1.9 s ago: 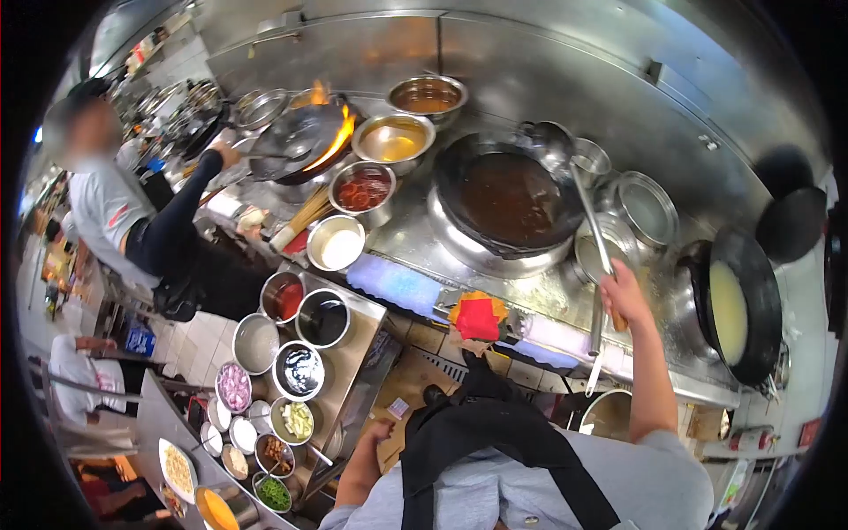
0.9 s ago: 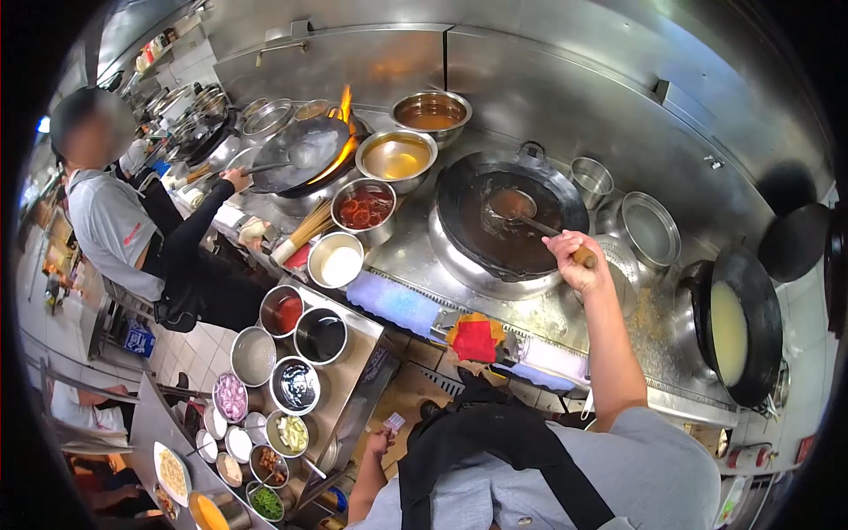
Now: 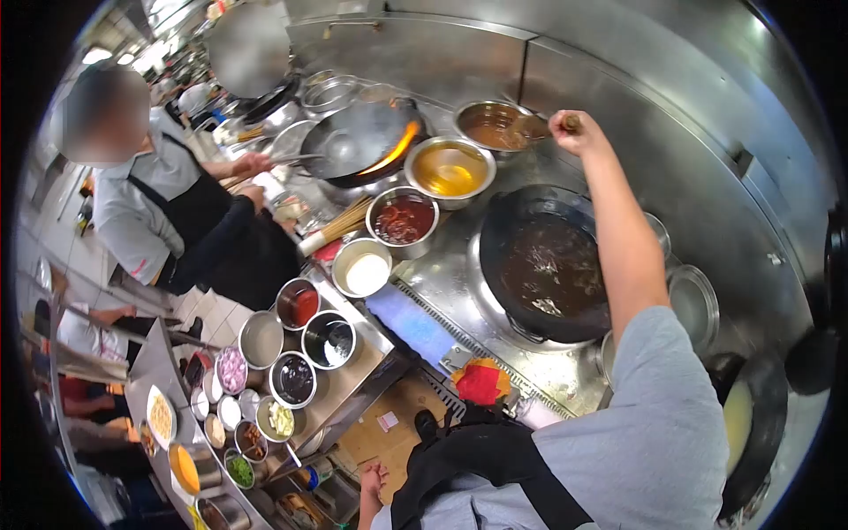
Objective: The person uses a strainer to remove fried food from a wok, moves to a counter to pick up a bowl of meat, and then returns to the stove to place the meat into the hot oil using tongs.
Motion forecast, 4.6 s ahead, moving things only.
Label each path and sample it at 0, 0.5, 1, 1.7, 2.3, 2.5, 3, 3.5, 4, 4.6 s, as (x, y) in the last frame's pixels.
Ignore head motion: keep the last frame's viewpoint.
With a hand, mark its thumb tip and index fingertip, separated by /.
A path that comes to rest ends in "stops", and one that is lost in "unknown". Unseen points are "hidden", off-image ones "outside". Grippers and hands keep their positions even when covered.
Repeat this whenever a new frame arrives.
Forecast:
long steel ladle with wooden handle: (541, 129) (586, 132) (623, 296) (588, 300) (567, 142) (549, 127) (530, 116) (514, 130) (548, 97) (529, 124)
left hand: (377, 462)/(380, 463) (378, 441)/(382, 444) (375, 422)/(380, 422) (380, 427)/(382, 428) (368, 453)/(372, 453) (369, 476)/(373, 476) (376, 494)/(380, 493) (372, 497)/(377, 497) (367, 488)/(371, 488) (377, 498)/(380, 498)
right hand: (561, 112)/(565, 113) (595, 173)/(596, 173) (617, 349)/(623, 339) (612, 316)/(596, 316) (590, 137)/(594, 139) (567, 115)/(570, 116) (533, 137)/(531, 142) (531, 124)/(533, 125) (557, 96)/(561, 100) (529, 144)/(529, 147)

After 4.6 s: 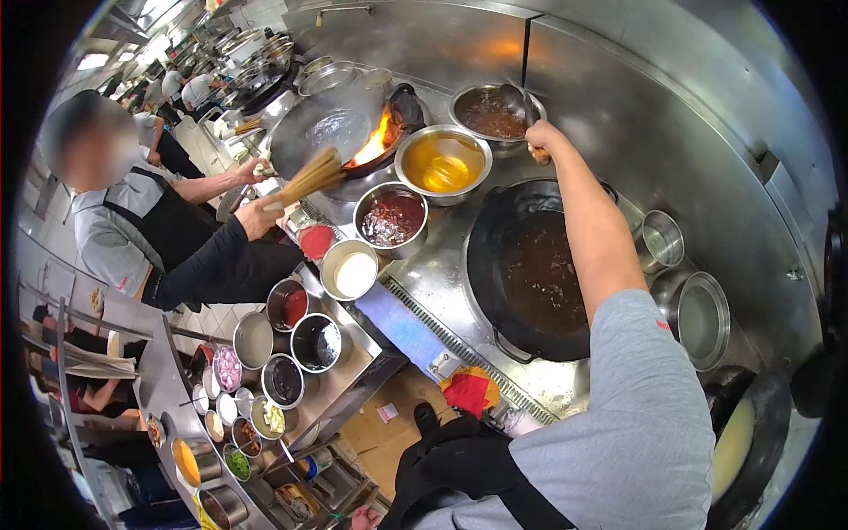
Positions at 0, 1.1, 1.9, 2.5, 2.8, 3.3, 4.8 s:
long steel ladle with wooden handle: (527, 113) (598, 159) (642, 349) (564, 178) (502, 118) (474, 115) (591, 371)
left hand: (364, 496)/(368, 496) (340, 460)/(344, 460) (343, 442)/(346, 441) (349, 435)/(351, 435) (347, 445)/(350, 447) (331, 464)/(339, 463) (333, 439)/(338, 446)
right hand: (528, 135)/(528, 139) (631, 173)/(634, 177) (640, 409)/(640, 397) (558, 226)/(559, 220) (476, 133)/(473, 136) (481, 105)/(483, 100) (560, 424)/(557, 408)

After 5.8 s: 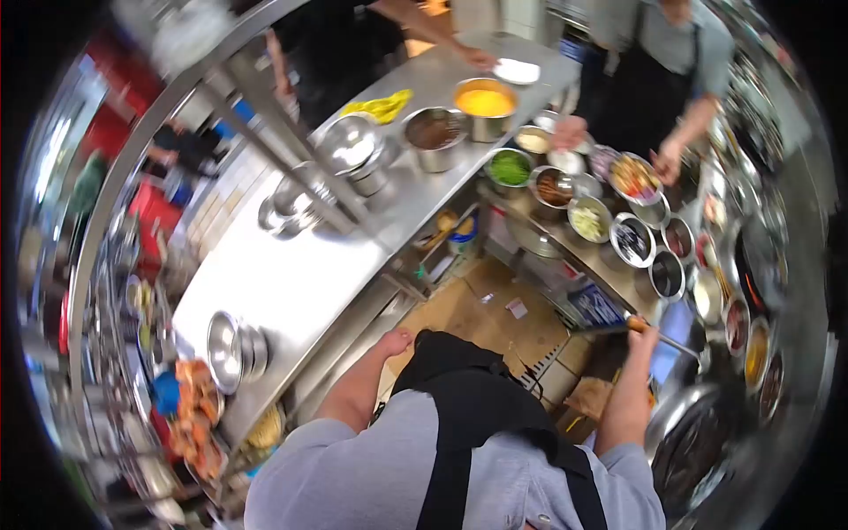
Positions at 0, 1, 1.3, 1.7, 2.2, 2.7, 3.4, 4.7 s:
long steel ladle with wooden handle: (673, 344) (665, 329) (665, 329) (665, 329) (665, 329) (665, 329) hidden hidden
left hand: (413, 339)/(411, 341) (262, 227)/(269, 225) (243, 100)/(254, 94) (251, 97)/(249, 114) (250, 98)/(245, 116) (248, 98)/(246, 117) (280, 103)/(286, 85) (236, 107)/(252, 110)
right hand: (653, 324)/(644, 317) (475, 327)/(479, 335) (503, 390)/(507, 395) (481, 416)/(479, 414) (478, 397)/(473, 388) (478, 404)/(475, 396) (479, 398)/(476, 395) (487, 389)/(483, 386)

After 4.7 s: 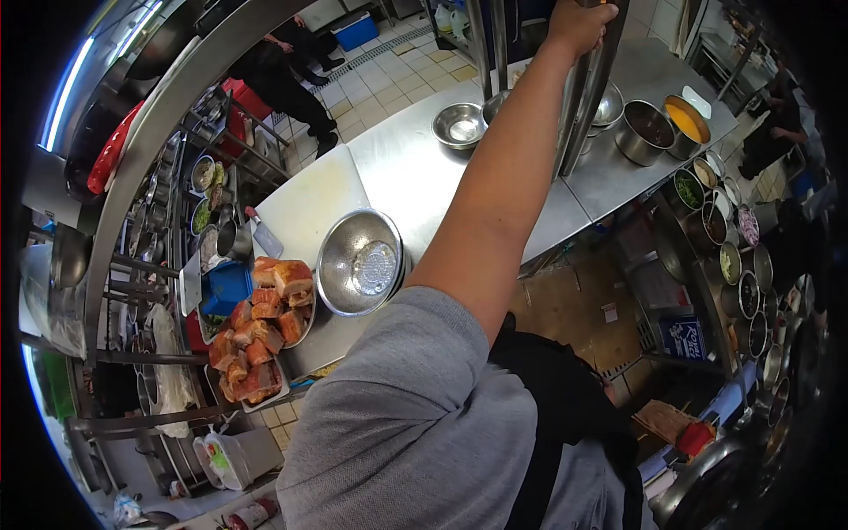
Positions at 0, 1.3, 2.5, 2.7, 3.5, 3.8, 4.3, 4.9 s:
left hand: (613, 6)/(613, 19) (611, 19)/(600, 23) (572, 22)/(566, 23) (576, 20)/(572, 24) (588, 16)/(572, 23) (505, 4)/(520, 10) (244, 228)/(250, 209) (167, 312)/(168, 289)
right hand: (596, 382)/(592, 378) (592, 385)/(591, 382) (597, 58)/(592, 52) (596, 58)/(592, 53) (594, 52)/(590, 45) (582, 49)/(583, 42) (592, 52)/(591, 58) (592, 50)/(588, 51)

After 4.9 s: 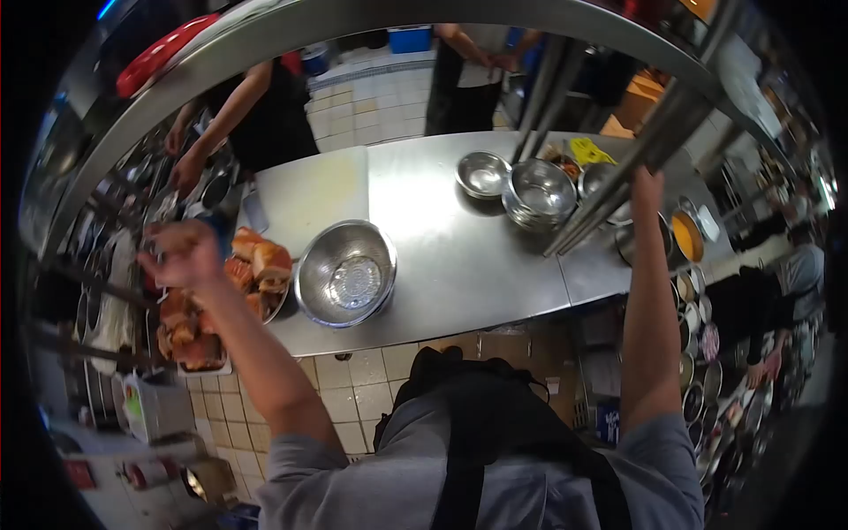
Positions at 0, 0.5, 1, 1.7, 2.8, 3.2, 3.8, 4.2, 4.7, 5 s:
left hand: (140, 254)/(151, 231) (491, 79)/(492, 84) (169, 201)/(176, 193) (118, 254)/(119, 253) (138, 228)/(141, 225) (159, 200)/(163, 202) (473, 322)/(480, 320) (480, 357)/(476, 358) (619, 406)/(616, 410) (602, 408)/(597, 410)
right hand: (638, 158)/(633, 156) (636, 156)/(631, 163) (637, 156)/(634, 153) (636, 157)/(631, 160) (634, 160)/(631, 157) (636, 172)/(636, 166) (625, 187)/(627, 181) (531, 444)/(533, 434) (533, 470)/(530, 469) (563, 425)/(563, 421)

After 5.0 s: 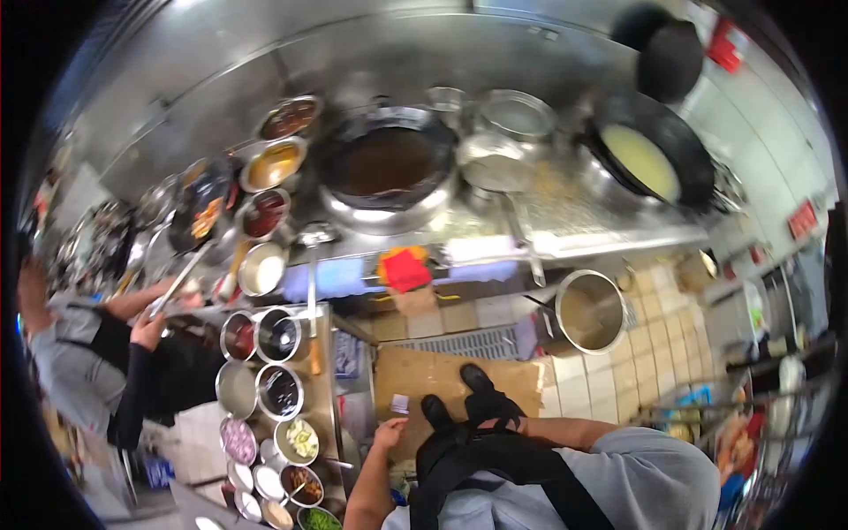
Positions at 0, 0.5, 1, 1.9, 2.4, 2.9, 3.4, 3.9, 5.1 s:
left hand: (403, 424)/(407, 420) (437, 418)/(440, 416) (480, 433)/(480, 429) (504, 402)/(505, 403) (524, 360)/(525, 362) (520, 381)/(524, 382) (552, 404)/(552, 406) (581, 409)/(580, 409) (552, 372)/(551, 374)
right hand: (483, 441)/(478, 440) (547, 423)/(534, 436) (590, 458)/(591, 444) (667, 464)/(669, 456) outside unknown

